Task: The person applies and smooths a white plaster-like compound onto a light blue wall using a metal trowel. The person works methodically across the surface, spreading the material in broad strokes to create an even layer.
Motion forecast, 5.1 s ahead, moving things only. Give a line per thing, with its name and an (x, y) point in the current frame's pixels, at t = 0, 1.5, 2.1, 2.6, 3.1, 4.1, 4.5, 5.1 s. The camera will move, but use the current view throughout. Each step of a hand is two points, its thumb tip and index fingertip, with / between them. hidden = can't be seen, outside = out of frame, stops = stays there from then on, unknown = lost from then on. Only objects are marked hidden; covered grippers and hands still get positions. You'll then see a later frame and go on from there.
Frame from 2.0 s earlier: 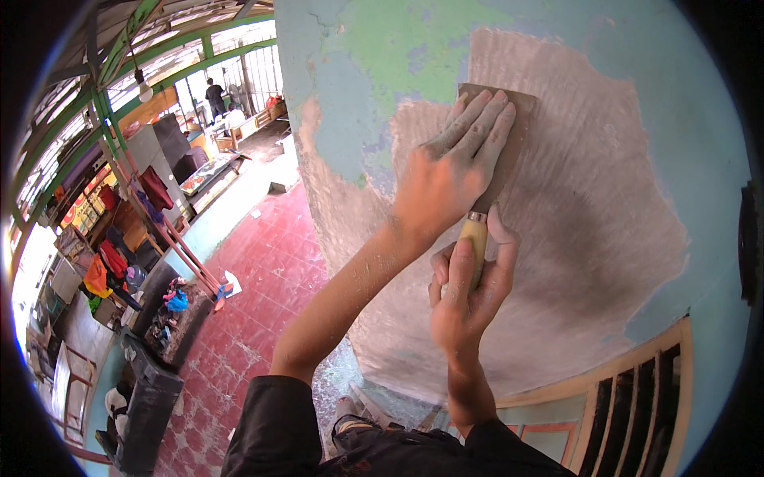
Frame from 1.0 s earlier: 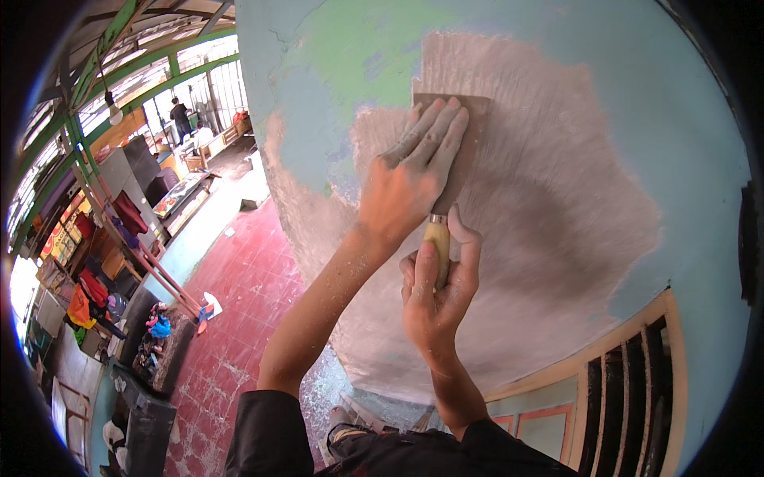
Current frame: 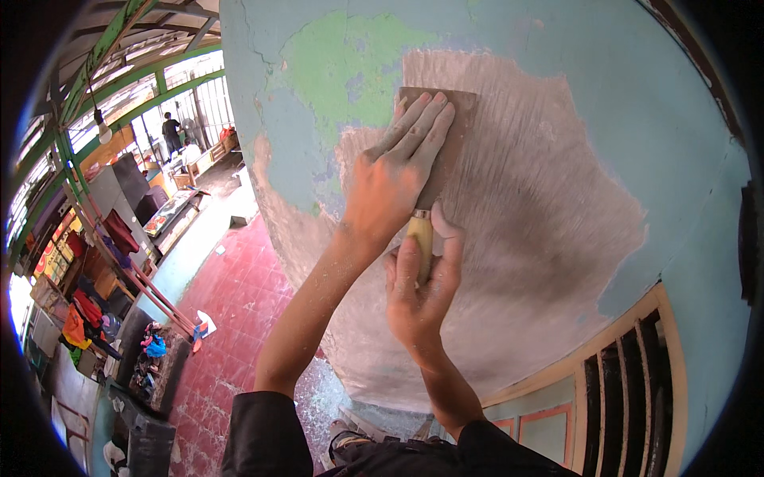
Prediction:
metal putty knife with wooden handle: (426, 188) (421, 173) (433, 182) (426, 155) (434, 155) (414, 218) (419, 230) (417, 209)
left hand: (423, 153)/(446, 109) (416, 132)/(436, 86) (428, 138)/(451, 93) (422, 119)/(437, 70) (427, 117)/(441, 70) (409, 191)/(417, 144) (413, 197)/(423, 151) (409, 178)/(424, 129)
right hand: (408, 240)/(422, 209) (408, 231)/(419, 199) (414, 230)/(428, 196) (410, 209)/(424, 174) (419, 204)/(426, 171) (405, 267)/(409, 238) (412, 276)/(421, 246) (406, 262)/(417, 233)

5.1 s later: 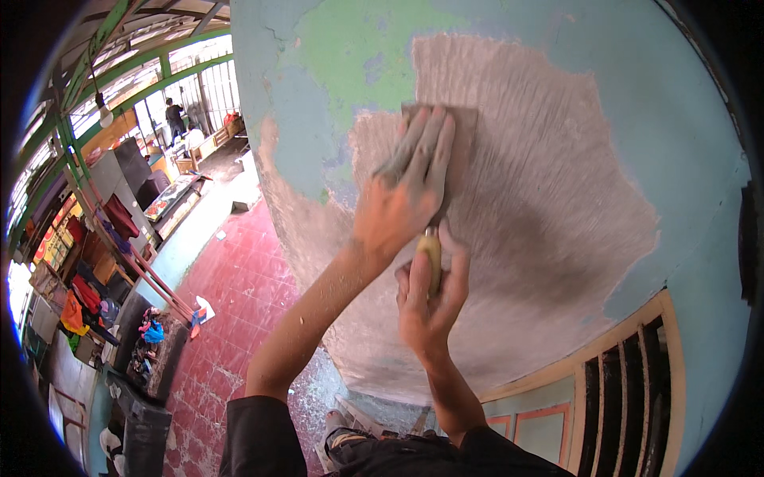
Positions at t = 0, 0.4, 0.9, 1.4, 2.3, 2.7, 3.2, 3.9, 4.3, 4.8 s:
metal putty knife with wooden handle: (433, 200) (432, 188) (423, 122) (406, 373) (390, 397) (394, 399) (411, 359) (437, 340) (395, 302) (436, 333)
left hand: (426, 167)/(444, 118) (420, 151)/(441, 103) (411, 86)/(425, 32) (317, 406)/(307, 390) (386, 395)/(381, 385) (393, 393)/(395, 397) (409, 412)/(407, 409) (413, 426)/(408, 416) (412, 421)/(405, 414) (412, 417)/(408, 407)
right hand: (420, 255)/(432, 224) (418, 243)/(427, 212) (409, 183)/(416, 154) (414, 394)/(416, 380) (387, 404)/(386, 407) (390, 404)/(387, 408) (412, 379)/(415, 363) (440, 364)/(444, 338) (403, 325)/(398, 303) (437, 357)/(438, 335)

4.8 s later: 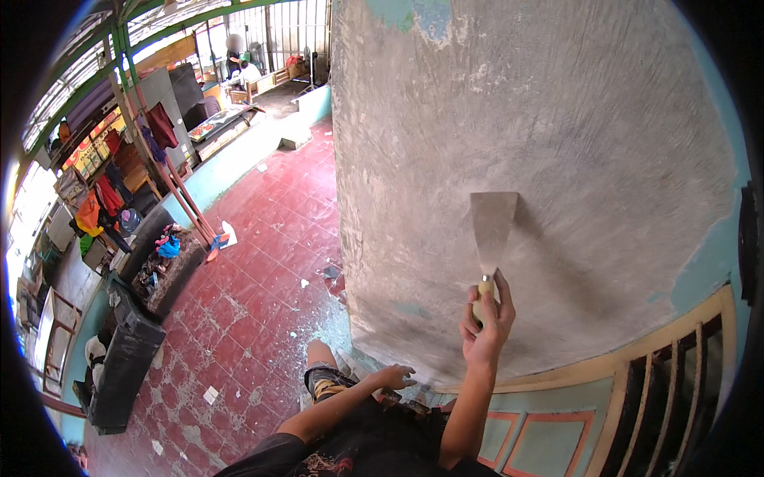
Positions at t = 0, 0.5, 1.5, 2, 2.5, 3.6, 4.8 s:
metal putty knife with wooden handle: (489, 258) (511, 258) (465, 166) (459, 147) (465, 121) (446, 98) (456, 135)
left hand: (415, 384)/(414, 372) (428, 336)/(424, 309) (456, 145)/(470, 98) (453, 121)/(463, 75) (455, 86)/(461, 44) (440, 83)/(435, 35) (447, 99)/(455, 54)
right hand: (487, 289)/(489, 264) (507, 292)/(502, 272) (452, 209)/(462, 163) (451, 186)/(463, 139) (459, 165)/(473, 118) (427, 140)/(448, 104) (446, 175)/(465, 128)

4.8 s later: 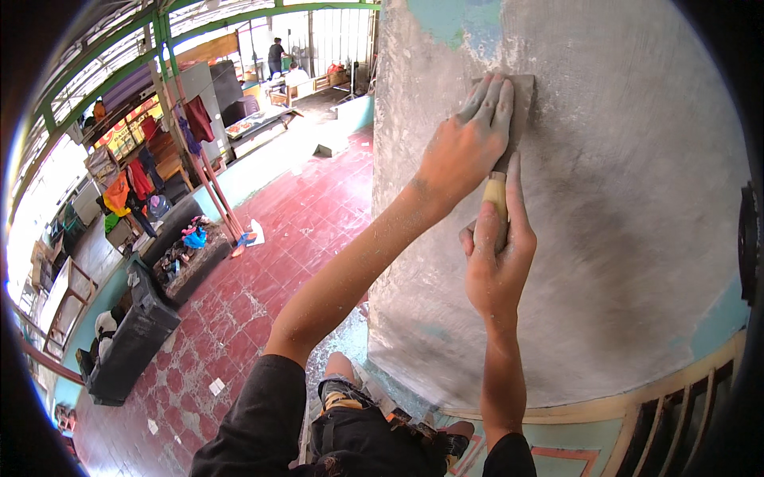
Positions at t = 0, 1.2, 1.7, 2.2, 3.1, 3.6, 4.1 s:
metal putty knife with wooden handle: (499, 161) (498, 137) (501, 145) (495, 117) (547, 386) (542, 368) (590, 377)
left hand: (492, 122)/(502, 77) (494, 105)/(500, 54) (490, 104)/(499, 62) (484, 82)/(493, 37) (303, 354)/(305, 354) (303, 399)/(300, 400) (305, 391)/(297, 390)
right hand: (487, 202)/(509, 155) (484, 180)/(506, 140) (483, 186)/(508, 146) (479, 167)/(503, 127) (531, 412)/(530, 392) (528, 388)/(526, 378) (567, 392)/(585, 384)

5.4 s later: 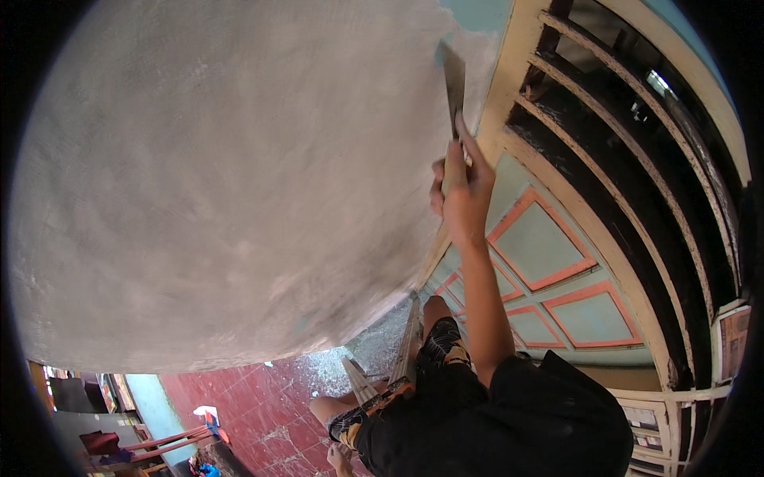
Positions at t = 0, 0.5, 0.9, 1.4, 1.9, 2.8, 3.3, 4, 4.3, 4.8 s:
metal putty knife with wooden handle: (455, 117) (387, 292) (376, 278) (331, 293) (313, 310) (253, 351) (241, 349) (216, 365) (204, 376) (203, 370)
left hand: (332, 443)/(337, 442) (334, 451)/(336, 448) (323, 449)/(321, 445) (306, 402)/(303, 395) (365, 350)/(364, 343) (381, 354)/(372, 350) (382, 347)/(373, 342) (380, 344)/(374, 340) stops
right hand: (452, 143)/(451, 118) (390, 305)/(390, 282) (380, 297)/(384, 292) (338, 307)/(350, 302) (327, 320)/(331, 313) (272, 359)/(268, 348) (266, 357)/(248, 348) (239, 376)/(229, 369) (226, 384)/(214, 377) (227, 378)/(215, 370)

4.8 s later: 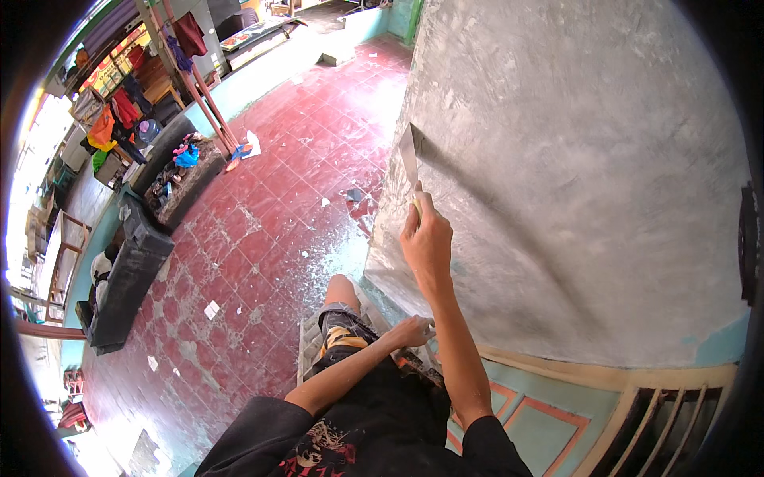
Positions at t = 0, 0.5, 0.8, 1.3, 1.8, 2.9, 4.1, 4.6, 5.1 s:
metal putty knife with wooden handle: (413, 175) (408, 142) (396, 154) (396, 164) (420, 197) (404, 186) (392, 182) (398, 183) (398, 184)
left hand: (432, 333)/(432, 325) (434, 335)/(432, 326) (435, 332)/(431, 323) (435, 332)/(433, 324) (403, 229)/(397, 216) (406, 170)/(401, 172) (395, 163)/(389, 165) (398, 166)/(393, 168) (403, 171)/(398, 166)
right hand: (413, 206)/(417, 190) (407, 181)/(411, 166) (405, 169)/(408, 167) (407, 179)/(408, 172) (418, 228)/(427, 200) (407, 218)/(406, 203) (394, 209)/(397, 189) (397, 214)/(402, 191) (399, 219)/(405, 195)

